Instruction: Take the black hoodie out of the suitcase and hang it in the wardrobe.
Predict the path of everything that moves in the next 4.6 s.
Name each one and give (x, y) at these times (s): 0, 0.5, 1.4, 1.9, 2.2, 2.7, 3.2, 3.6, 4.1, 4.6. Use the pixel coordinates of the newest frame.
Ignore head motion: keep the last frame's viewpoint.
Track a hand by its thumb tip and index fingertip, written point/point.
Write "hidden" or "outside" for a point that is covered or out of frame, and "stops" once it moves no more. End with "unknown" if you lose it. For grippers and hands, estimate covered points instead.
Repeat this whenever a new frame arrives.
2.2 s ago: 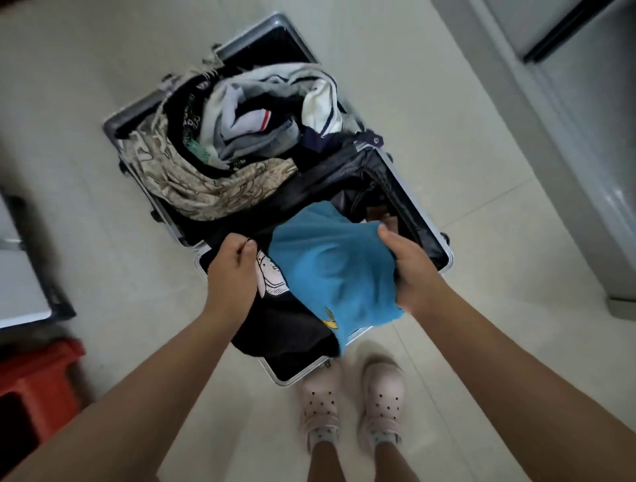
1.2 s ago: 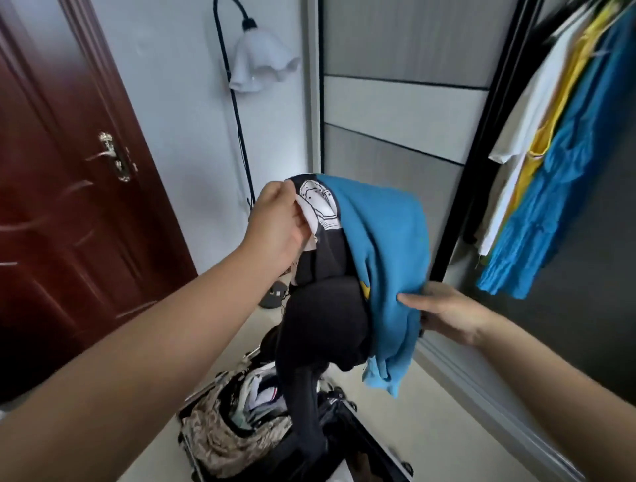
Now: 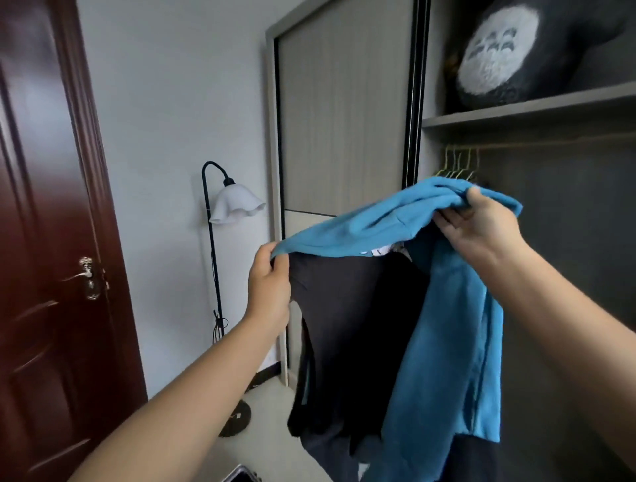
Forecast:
black and blue sweatshirt: (397, 328) (341, 364) (360, 389) (392, 374) (452, 355) (541, 304) (525, 255) (510, 246) (518, 243) (516, 250)
pink hanger: hidden hidden hidden hidden hidden outside outside outside outside (590, 223)
left hand: (283, 252)/(293, 244) (363, 244)/(367, 245) (291, 322)/(280, 322) (353, 256)/(357, 265) (406, 270)/(395, 266) (504, 235)/(483, 238) (538, 215)/(521, 214) (530, 215)/(513, 212) (533, 214)/(516, 211) (523, 204)/(510, 203)
right hand: (463, 187)/(452, 181) (344, 310)/(339, 280) (402, 225)/(397, 229) (492, 363)/(448, 349) (556, 346)/(556, 349) (621, 281)/(631, 285) outside outside outside (604, 242)/(607, 248)

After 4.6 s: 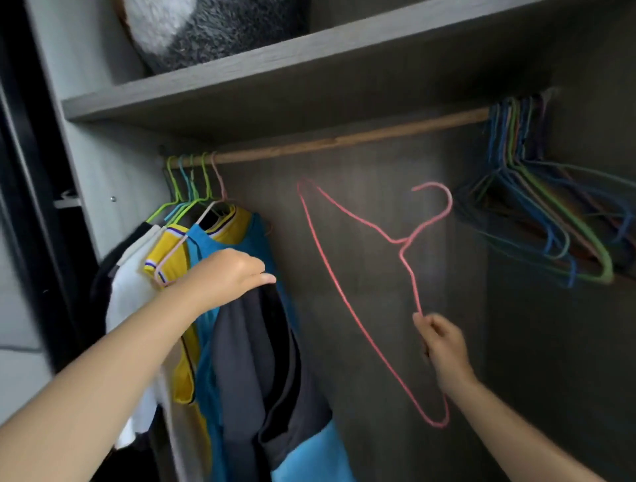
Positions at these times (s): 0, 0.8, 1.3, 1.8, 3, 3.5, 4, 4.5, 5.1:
black and blue sweatshirt: (273, 393) outside outside outside outside outside outside outside outside
pink hanger: (383, 288) (352, 375) (332, 377) (287, 444) (249, 479) (189, 347) (125, 357) (77, 394) (126, 401)
left hand: (274, 272)/(243, 279) (181, 407)/(129, 395) (112, 421)/(36, 434) (223, 433)/(149, 429) (218, 408)/(167, 399) (134, 315)/(87, 313) (37, 332)/outside outside (87, 431)/outside
right hand: (409, 318)/(418, 339) (336, 326)/(335, 362) (334, 351)/(330, 351) (292, 358)/(259, 362) (273, 370)/(255, 377) outside (253, 474)/(289, 467) (347, 376)/(366, 411) (391, 314)/(396, 342)

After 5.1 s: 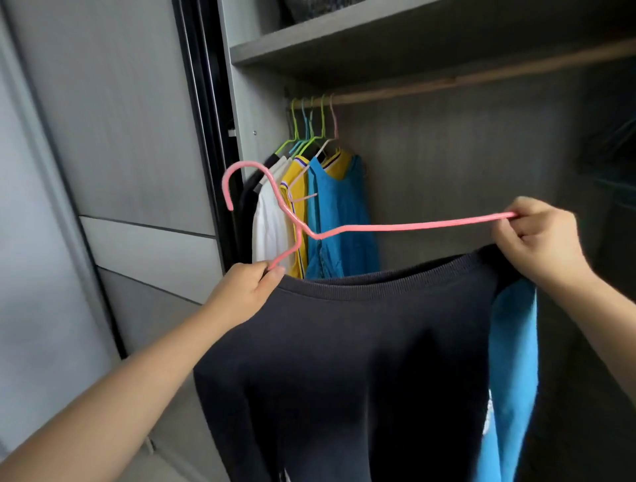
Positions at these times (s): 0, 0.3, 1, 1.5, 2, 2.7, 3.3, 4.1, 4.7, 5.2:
black and blue sweatshirt: (368, 373) (354, 381) (324, 398) (346, 375) (374, 388) (312, 443) (306, 471) (313, 476) (371, 454) (398, 404)
pink hanger: (310, 244) (315, 248) (296, 272) (328, 246) (337, 253) (301, 276) (248, 299) (293, 302) (311, 302) (383, 298)
left hand: (281, 262)/(270, 289) (323, 224)/(290, 260) (303, 240)/(273, 274) (348, 231)/(308, 250) (293, 275)/(270, 293) (250, 282)/(221, 293) (178, 313)/(147, 330) (191, 314)/(160, 330) (297, 336)/(291, 352) (408, 286)/(398, 297)
right hand: (501, 217)/(496, 247) (473, 244)/(499, 285) (427, 292)/(467, 288) (393, 263)/(418, 257) (438, 274)/(460, 260) (423, 317)/(472, 351) (381, 323)/(445, 357) (409, 324)/(471, 374) (422, 334)/(477, 353) (489, 362)/(486, 370)

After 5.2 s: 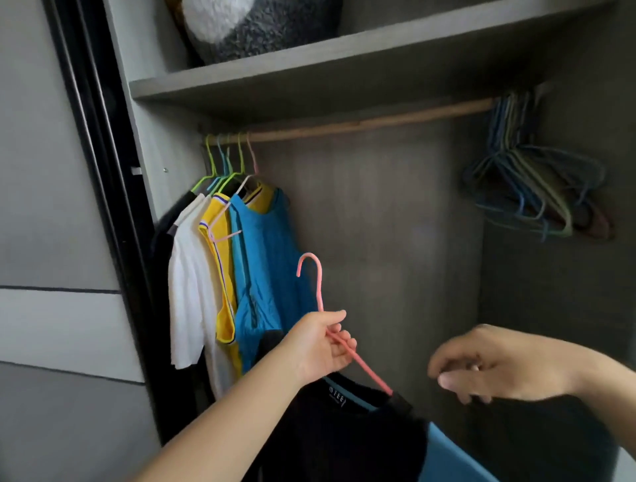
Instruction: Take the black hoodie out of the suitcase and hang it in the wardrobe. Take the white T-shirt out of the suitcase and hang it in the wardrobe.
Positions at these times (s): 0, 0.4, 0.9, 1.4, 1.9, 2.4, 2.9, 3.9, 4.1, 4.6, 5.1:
black and blue sweatshirt: (353, 437) (331, 339) (307, 275) (280, 245) (280, 244) (266, 309) stops
pink hanger: (326, 333) (332, 260) (292, 180) (268, 164) (264, 163) (261, 174) stops
left hand: (348, 316)/(340, 329) (345, 246)/(341, 256) (294, 177)/(299, 188) (269, 158)/(265, 169) (269, 170)/(260, 170) (266, 179)/(254, 176) (197, 225)/(188, 225) unknown
right hand: (428, 380)/(426, 386) (388, 231)/(396, 242) (363, 171)/(364, 177) (344, 147)/(346, 116) (343, 155)/(343, 118) (340, 166)/(340, 136) (278, 231)/(283, 228) outside unknown

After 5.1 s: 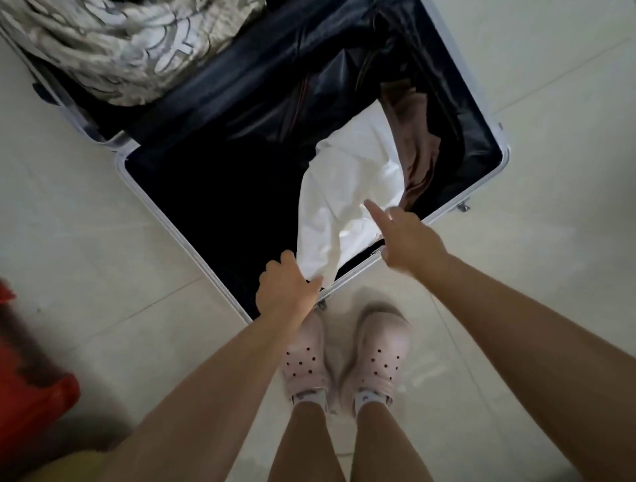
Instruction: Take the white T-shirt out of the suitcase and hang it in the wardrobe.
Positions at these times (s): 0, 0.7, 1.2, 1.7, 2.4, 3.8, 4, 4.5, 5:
white T-shirt: (348, 189) (344, 216) hidden hidden hidden hidden hidden hidden hidden
left hand: (317, 275)/(288, 258) (259, 218)/(266, 232) unknown
right hand: (386, 241)/(365, 196) (405, 217)/(408, 238) unknown

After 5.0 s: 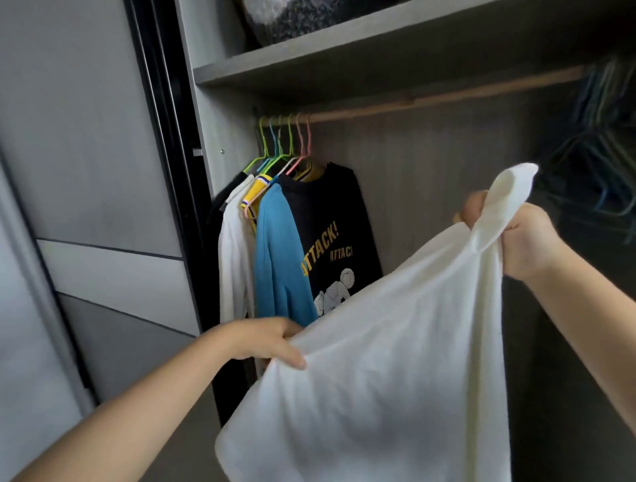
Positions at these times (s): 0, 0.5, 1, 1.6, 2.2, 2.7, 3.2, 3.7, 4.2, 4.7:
white T-shirt: (407, 368) (414, 393) (365, 377) (395, 352) (440, 357) (343, 325) (336, 328) (326, 354) (256, 402) (309, 411)
blue hanger: hidden hidden hidden (591, 161) (591, 161) (582, 157) (478, 161) (391, 309) (420, 291) (394, 306)
left hand: (310, 374)/(318, 356) (325, 292)/(291, 284) (342, 252)/(345, 255) (353, 305)/(332, 314) (384, 239)/(364, 248) (367, 222)/(345, 230) (332, 229)/(317, 236) (321, 254)/(307, 260) (272, 307)/(264, 294) (343, 288)/(320, 299)
right hand: (500, 243)/(493, 239) (488, 349)/(478, 351) (413, 366)/(424, 366) (487, 254)/(488, 265) (528, 242)/(571, 264) (581, 172)/(595, 163) (513, 205)/(516, 227) (404, 328)/(401, 321) (412, 245)/(416, 286) (382, 251)/(394, 289)

